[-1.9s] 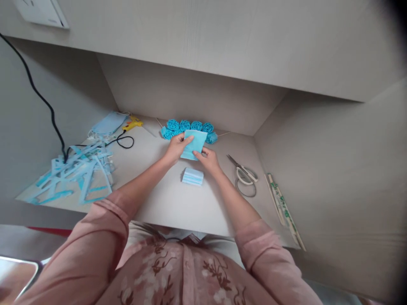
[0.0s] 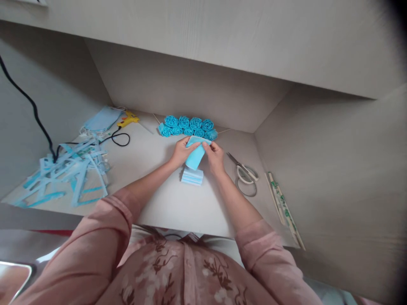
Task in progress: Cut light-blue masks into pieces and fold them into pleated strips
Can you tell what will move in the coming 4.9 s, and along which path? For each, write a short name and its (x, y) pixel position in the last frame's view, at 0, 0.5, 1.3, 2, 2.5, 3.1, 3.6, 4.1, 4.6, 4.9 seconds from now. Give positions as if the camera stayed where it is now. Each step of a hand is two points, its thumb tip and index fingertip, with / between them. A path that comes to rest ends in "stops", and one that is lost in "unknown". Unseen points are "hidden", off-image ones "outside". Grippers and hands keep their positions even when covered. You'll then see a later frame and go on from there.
light-blue mask piece: (196, 153) (197, 158) (190, 145) (202, 145) (198, 147) (200, 147) (193, 119) (198, 123) (202, 123) (200, 129)
left hand: (200, 143)/(197, 143) (203, 149)/(198, 151) (190, 136)/(189, 139) (199, 143)/(203, 140) (196, 142)/(195, 139) (198, 141)/(200, 117) (190, 116)/(184, 98) (189, 116)/(189, 106) (192, 124)/(194, 115) (191, 119)/(191, 120)
right hand: (204, 143)/(203, 146) (206, 142)/(205, 144) (201, 144)/(199, 144) (205, 142)/(205, 146) (207, 141)/(203, 146) (206, 126)/(207, 132) (208, 127)/(211, 122) (213, 128)/(211, 119) (217, 127)/(215, 121) (218, 125)/(215, 122)

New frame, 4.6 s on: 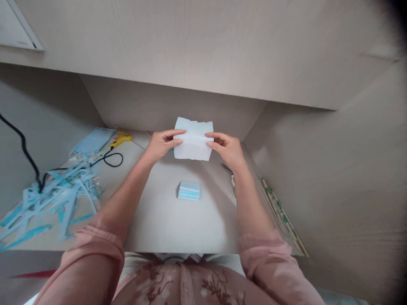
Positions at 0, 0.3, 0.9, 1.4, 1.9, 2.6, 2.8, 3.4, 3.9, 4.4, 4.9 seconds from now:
light-blue mask piece: (193, 139) (192, 145) (192, 144) (192, 144) (192, 145) (197, 155) (199, 150) (196, 161) (198, 159) (206, 142) (207, 142)
left hand: (184, 141)/(185, 132) (182, 137)/(183, 137) (181, 130)/(176, 132) (179, 130)/(175, 125) (180, 130)/(176, 125) (193, 140)/(196, 132) (197, 145)/(194, 143) (198, 150)/(191, 154) (199, 152)/(194, 156) (193, 142)/(187, 145) (195, 142)/(188, 143)
right hand: (207, 143)/(205, 136) (208, 141)/(205, 138) (209, 136)/(208, 138) (208, 138)/(205, 133) (209, 137)/(204, 134) (199, 142)/(198, 128) (203, 137)/(203, 125) (199, 146)/(197, 147) (202, 142)/(201, 146) (220, 130)/(218, 135) (223, 129)/(220, 134)

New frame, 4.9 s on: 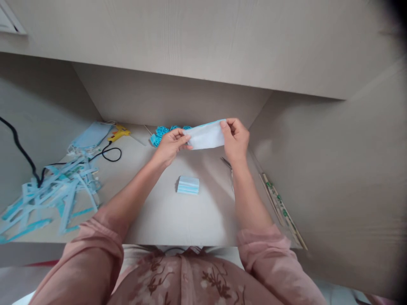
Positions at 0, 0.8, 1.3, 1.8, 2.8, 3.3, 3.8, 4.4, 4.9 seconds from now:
light-blue mask piece: (206, 136) (205, 140) (205, 140) (206, 142) (206, 143) (192, 157) (185, 138) (183, 136) (195, 152)
left hand: (194, 135)/(187, 137) (195, 139)/(193, 144) (195, 138)/(194, 142) (195, 144)/(195, 145) (195, 146)/(188, 147) (198, 148)/(197, 147) (183, 127)/(183, 130) (177, 124)/(178, 130) (195, 139)/(192, 145)
right hand: (223, 121)/(220, 127) (220, 125)/(218, 128) (219, 125)/(218, 129) (219, 126)/(218, 130) (218, 128)/(216, 131) (195, 141)/(195, 143) (187, 147)/(190, 145) (185, 151)/(188, 152) (207, 146)/(206, 139)

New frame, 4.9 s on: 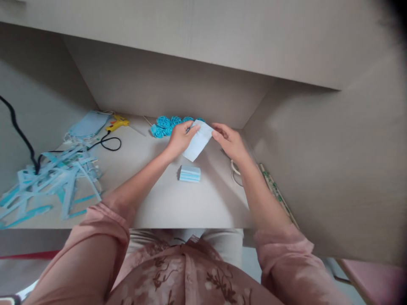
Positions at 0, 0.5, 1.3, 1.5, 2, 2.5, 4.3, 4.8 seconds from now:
light-blue mask piece: (198, 140) (214, 160) (192, 196) (190, 181) (178, 157) (185, 152) hidden hidden
white-handled scissors: (235, 166) (235, 166) (235, 166) (235, 166) (235, 166) (235, 166) (211, 158) (186, 177)
left hand: (199, 126)/(196, 133) (208, 160)/(200, 164) (198, 193)/(197, 184) (194, 173)/(192, 168) (174, 142)/(175, 148) (183, 138)/(180, 145) unknown
right hand: (211, 133)/(209, 127) (229, 146)/(227, 148) (195, 184)/(193, 184) (192, 181)/(195, 157) (181, 172)/(185, 175) (184, 158)/(183, 159) (211, 145)/(203, 151) (189, 168)/(175, 178)

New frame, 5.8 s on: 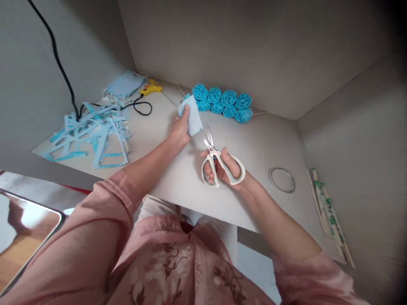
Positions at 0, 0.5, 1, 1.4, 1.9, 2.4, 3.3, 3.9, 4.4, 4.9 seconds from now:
light-blue mask piece: (192, 114) (189, 113) (192, 115) (197, 118) (195, 117) (197, 118) (201, 122) (199, 120) (199, 119) (206, 125)
left hand: (187, 103)/(188, 109) (184, 101)/(186, 107) (187, 104)/(189, 109) (190, 106)/(193, 110) (189, 105)/(192, 110) (190, 105)/(193, 111) (196, 108)/(198, 116) (194, 106)/(196, 115) (194, 105)/(196, 111) (202, 110)/(205, 117)
right hand: (222, 146)/(202, 156) (222, 146)/(202, 156) (222, 146)/(202, 156) (222, 145)/(202, 154) (222, 145)/(201, 155) (222, 143)/(201, 154) (226, 142)/(202, 149) (223, 145)/(202, 149) (223, 146)/(202, 141) (227, 143)/(208, 136)

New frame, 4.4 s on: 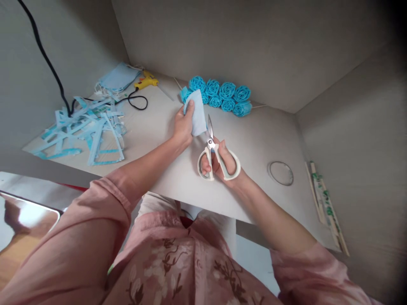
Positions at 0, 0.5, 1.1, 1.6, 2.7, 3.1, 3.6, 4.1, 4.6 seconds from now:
light-blue mask piece: (196, 113) (203, 118) (202, 118) (200, 115) (209, 123) (208, 123) (205, 121) (209, 124) (212, 128)
white-handled scissors: (214, 151) (218, 149) (217, 149) (216, 148) (222, 146) (221, 146) (219, 146) (222, 144) (224, 144)
left hand: (191, 98)/(194, 104) (200, 104)/(203, 110) (198, 102)/(201, 112) (199, 101)/(199, 109) (210, 109)/(209, 117) (208, 107)/(208, 115) (204, 103)/(205, 113) (207, 105)/(208, 115) (212, 110)/(213, 120)
right hand: (221, 140)/(200, 136) (225, 137)/(206, 131) (223, 140)/(213, 128) (226, 137)/(205, 132) (231, 135)/(211, 126) (230, 137)/(214, 125) (230, 135)/(208, 129) (233, 134)/(212, 127) (236, 133)/(214, 128)

